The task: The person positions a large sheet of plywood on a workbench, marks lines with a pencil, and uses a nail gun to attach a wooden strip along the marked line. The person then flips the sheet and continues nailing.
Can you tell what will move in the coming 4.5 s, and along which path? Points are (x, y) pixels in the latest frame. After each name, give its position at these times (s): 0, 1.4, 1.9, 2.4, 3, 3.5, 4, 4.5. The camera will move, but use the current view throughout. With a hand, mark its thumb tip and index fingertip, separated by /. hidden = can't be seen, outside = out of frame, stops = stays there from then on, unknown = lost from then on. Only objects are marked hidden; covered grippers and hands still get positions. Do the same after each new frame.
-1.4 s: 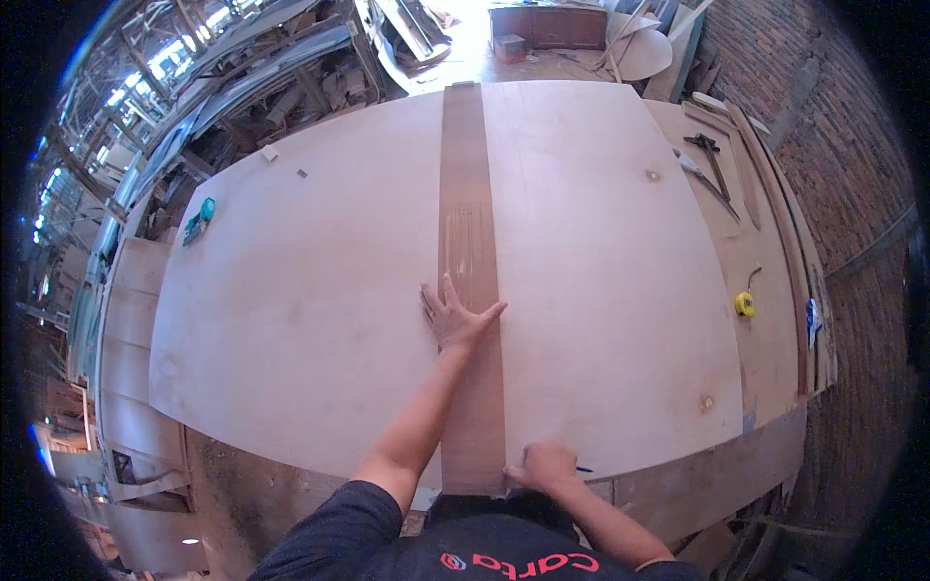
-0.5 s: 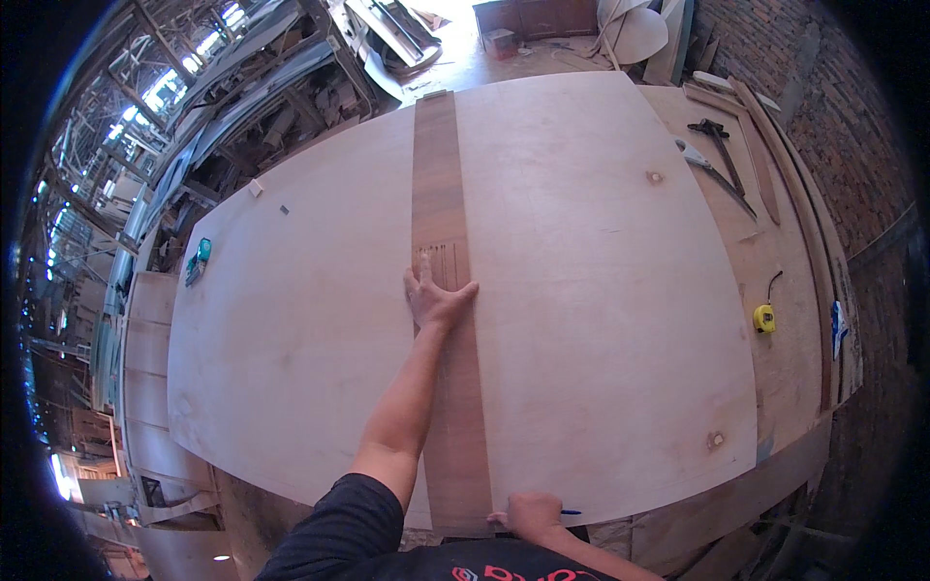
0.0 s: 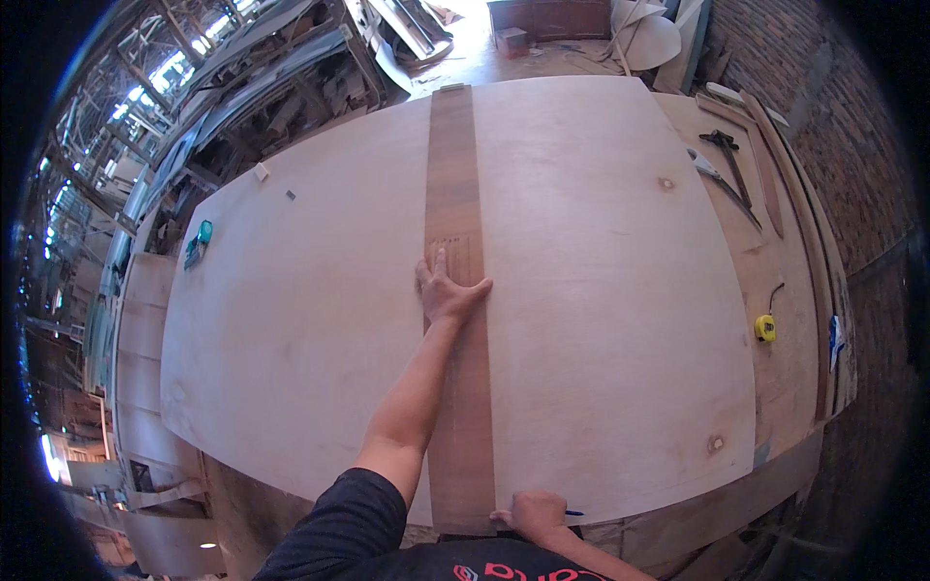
long brown wooden strip: (458, 266) (458, 270) (458, 265) (467, 263) (481, 352) (487, 378) (462, 297) (438, 286)
blue pencil: (571, 513) (595, 322) (498, 112) (491, 90) (509, 352) (510, 525) (545, 538) (501, 477)
left hand: (486, 283)/(437, 253) (479, 280)/(442, 256) (481, 292)/(443, 263) (487, 289)/(450, 259) (473, 270)/(439, 242) (477, 258)/(443, 234) (352, 437)/(329, 413) (343, 456)/(321, 432)
right hand: (491, 518)/(522, 512) (591, 284)/(596, 317) (496, 111)/(498, 109) (482, 91)/(488, 90) (513, 362)/(510, 349) (514, 535)/(516, 524) (475, 505)/(536, 476) (468, 478)/(510, 441)

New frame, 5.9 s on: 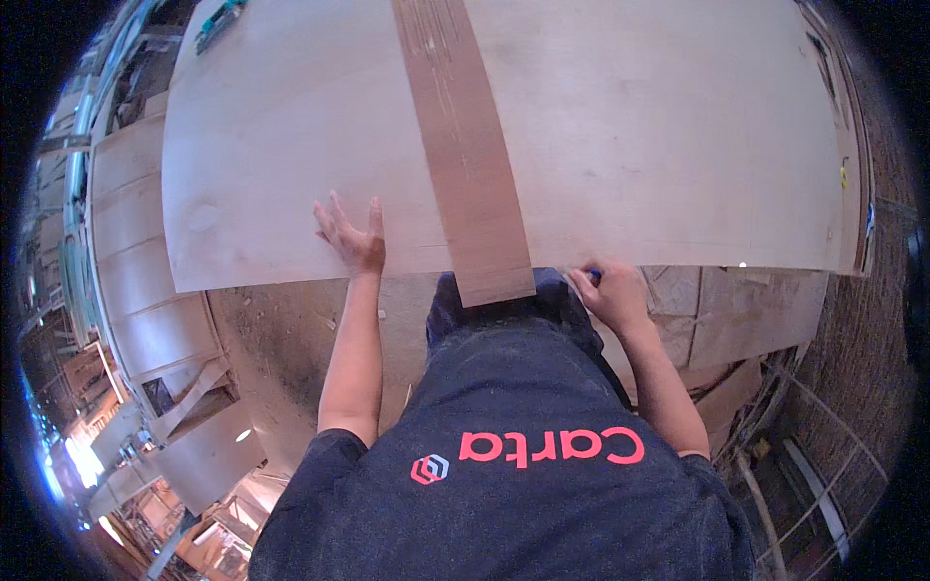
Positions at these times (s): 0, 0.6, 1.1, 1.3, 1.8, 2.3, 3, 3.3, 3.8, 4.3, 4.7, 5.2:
long brown wooden strip: (455, 94) (431, 97) (459, 89) (445, 71) (452, 16) (463, 13) (467, 11) (466, 11) (464, 54) (466, 97) (468, 98) (469, 39)
blue pencil: (593, 275) (530, 291) (547, 290) (544, 283) (544, 285) stops
left hand: (383, 199)/(335, 187) (461, 77)/(412, 33) (487, 72)/(441, 22) (482, 71)/(430, 20) (498, 29)/outside (500, 27)/(448, 0) (505, 28)/(454, 2) (505, 28)/(452, 2) (502, 25)/outside (503, 19)/outside (503, 18)/outside (509, 29)/outside
right hand: (569, 277)/(581, 269) (504, 280)/(503, 290) (521, 267)/(517, 283) (520, 269)/(519, 288) (516, 273)/(520, 289) (515, 276)/(518, 295) (516, 276)/(520, 293) (515, 276)/(520, 295) (516, 275)/(517, 290) (510, 275)/(511, 291) (510, 275)/(511, 291) (513, 278)/(517, 285)

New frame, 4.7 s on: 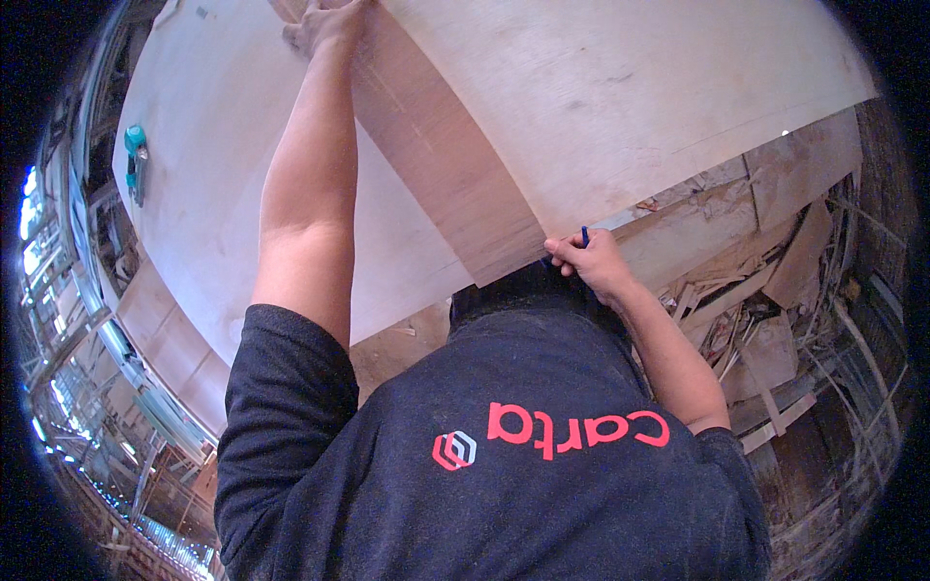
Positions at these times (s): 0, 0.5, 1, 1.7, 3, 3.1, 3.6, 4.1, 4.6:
long brown wooden strip: (400, 87) (356, 28) (332, 9) (333, 4) outside (334, 5) (331, 8) (411, 91) (364, 47)
blue pencil: (584, 238) (587, 241) (585, 236) (672, 95) hidden hidden outside (553, 218) (666, 189)
left hand: outside/(300, 4) outside/(313, 2) outside/(314, 10) outside/(328, 6) (384, 10)/(326, 11) (384, 10)/(326, 10) outside/(312, 4) outside (306, 116)/(248, 124)
right hand: (545, 244)/(554, 258) (550, 242)/(558, 245) (553, 247)/(561, 255) (651, 54)/(659, 93) unknown

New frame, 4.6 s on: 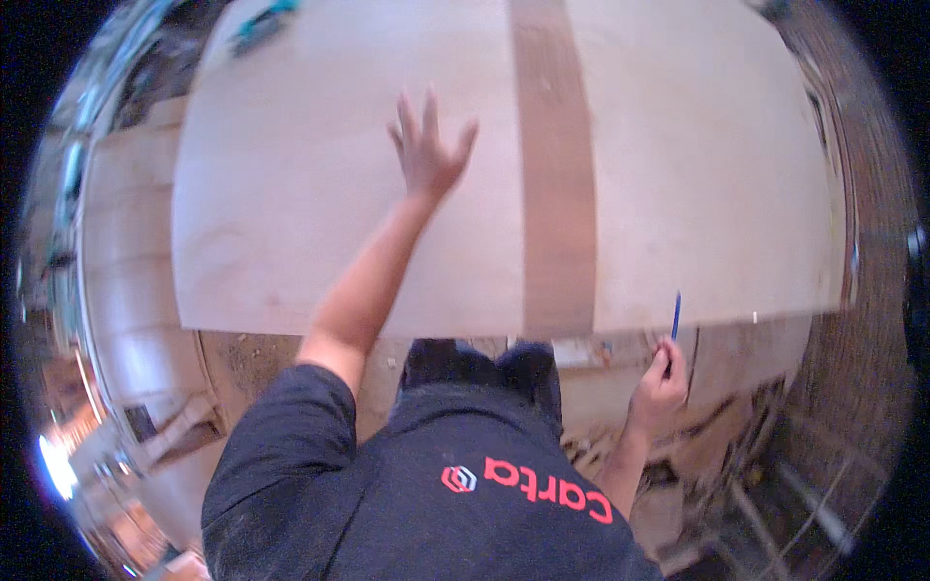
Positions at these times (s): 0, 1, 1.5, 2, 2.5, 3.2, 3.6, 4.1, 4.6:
long brown wooden strip: (555, 123) (554, 89) (414, 93) (348, 90) (348, 90) (348, 90) (348, 90) (348, 90) (491, 72)
blue pencil: (674, 322) (600, 218) (471, 235) (235, 198) (244, 202) (277, 251) (280, 304) (407, 233) (570, 173)
yellow air hose: hidden (227, 133) (227, 133) (227, 133) (227, 133) (227, 133) (227, 133) (227, 133) (220, 103)
left hand: (475, 128)/(430, 91) (374, 416)/(370, 419) (314, 404)/(316, 410) (323, 420)/(328, 424) (253, 416)/(258, 422) (188, 305)/(188, 308) (168, 170)/(166, 168) (211, 112)/(214, 93) (212, 139)/(220, 133)
right hand: (660, 351)/(672, 335) (530, 257)/(584, 213) (451, 289)/(454, 247) (247, 217)/(237, 202) (251, 229)/(246, 211) (273, 261)/(275, 249) (278, 282)/(282, 291) (385, 216)/(405, 224) (498, 187)/(575, 181)

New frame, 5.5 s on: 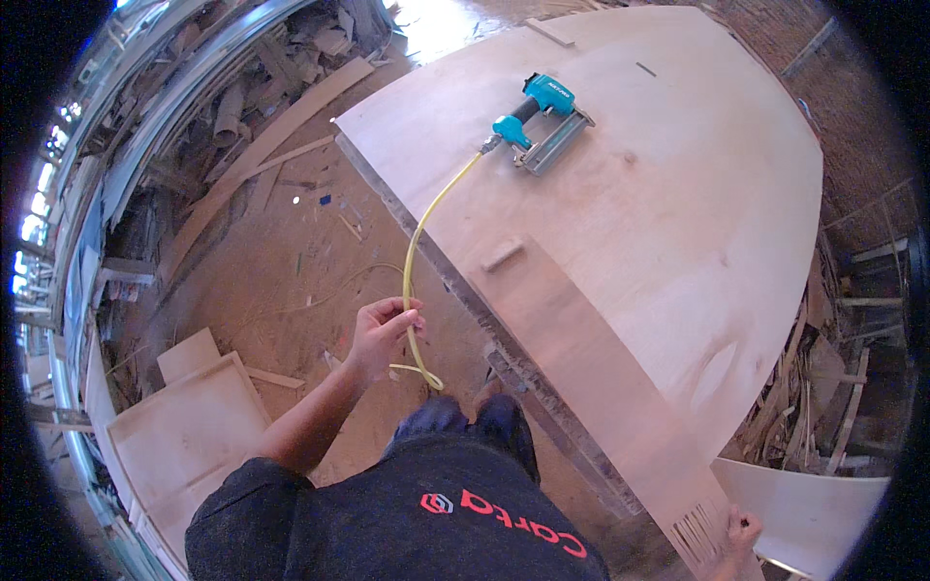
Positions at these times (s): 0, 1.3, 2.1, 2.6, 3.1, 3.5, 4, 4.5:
long brown wooden strip: (647, 436) (547, 304) (525, 279) (526, 275) (567, 326) (570, 307) stops
blue pencil: hidden (653, 351) (664, 358) (664, 363) (654, 347) (657, 332) (658, 328) (651, 333)
yellow air hose: (407, 298) (424, 257) stops
left hand: (412, 312)/(419, 308) (412, 276)/(408, 264) (428, 202)/(489, 156) (425, 200)/(473, 156) (405, 182)/(462, 134) (400, 176)/(456, 129) stops
right hand: (736, 503)/(734, 522) (585, 409)/(642, 358) (607, 435)/(657, 370) (605, 436)/(651, 374) (585, 414)/(637, 355) (592, 401)/(640, 342) (594, 398)/(642, 340) (593, 397)/(638, 347)

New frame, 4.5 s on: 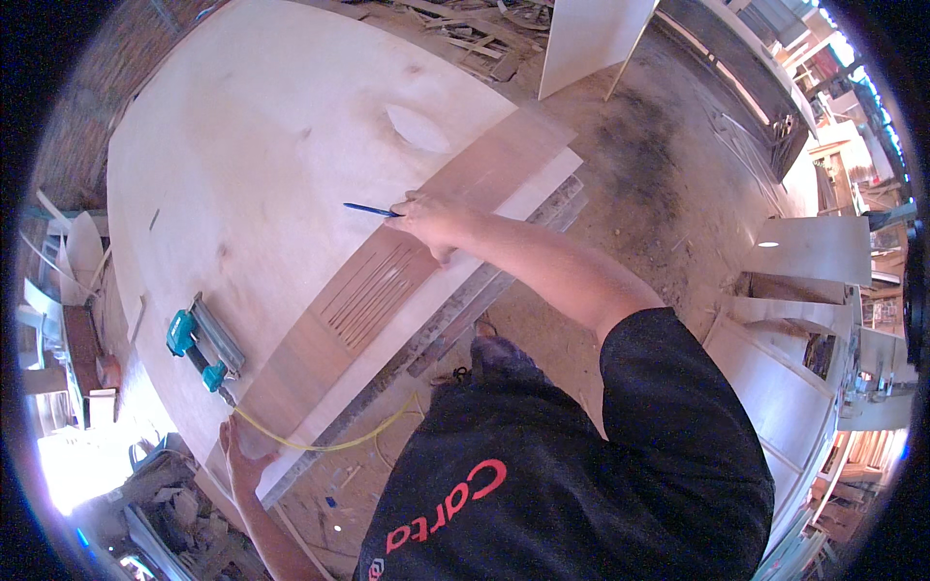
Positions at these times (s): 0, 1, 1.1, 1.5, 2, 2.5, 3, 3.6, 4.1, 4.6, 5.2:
long brown wooden strip: (363, 293) (341, 327) (342, 317) (337, 317) (338, 315) (339, 317) (338, 311) (339, 325) (365, 297) (356, 297) (339, 321)
blue pencil: (373, 211) (385, 194) (389, 188) (390, 182) (389, 179) (387, 181) (391, 175) (390, 188) (383, 203) (366, 210) (380, 197)
left hand: (276, 462)/(229, 418) (291, 444)/(242, 405) (293, 441)/(242, 402) (286, 435)/(238, 396) (284, 434)/(237, 395) (284, 435)/(237, 394) (284, 434)/(235, 391) (283, 436)/(235, 396) (280, 456)/(230, 406) (273, 461)/(222, 411) (275, 439)/(232, 404)
right hand: (445, 263)/(390, 221) (470, 236)/(400, 197) (473, 234)/(401, 192) (476, 226)/(406, 183) (475, 223)/(406, 183) (476, 223)/(407, 183) (478, 216)/(410, 179) (474, 227)/(410, 190) (455, 255)/(396, 215) (441, 258)/(386, 219) (441, 237)/(396, 204)

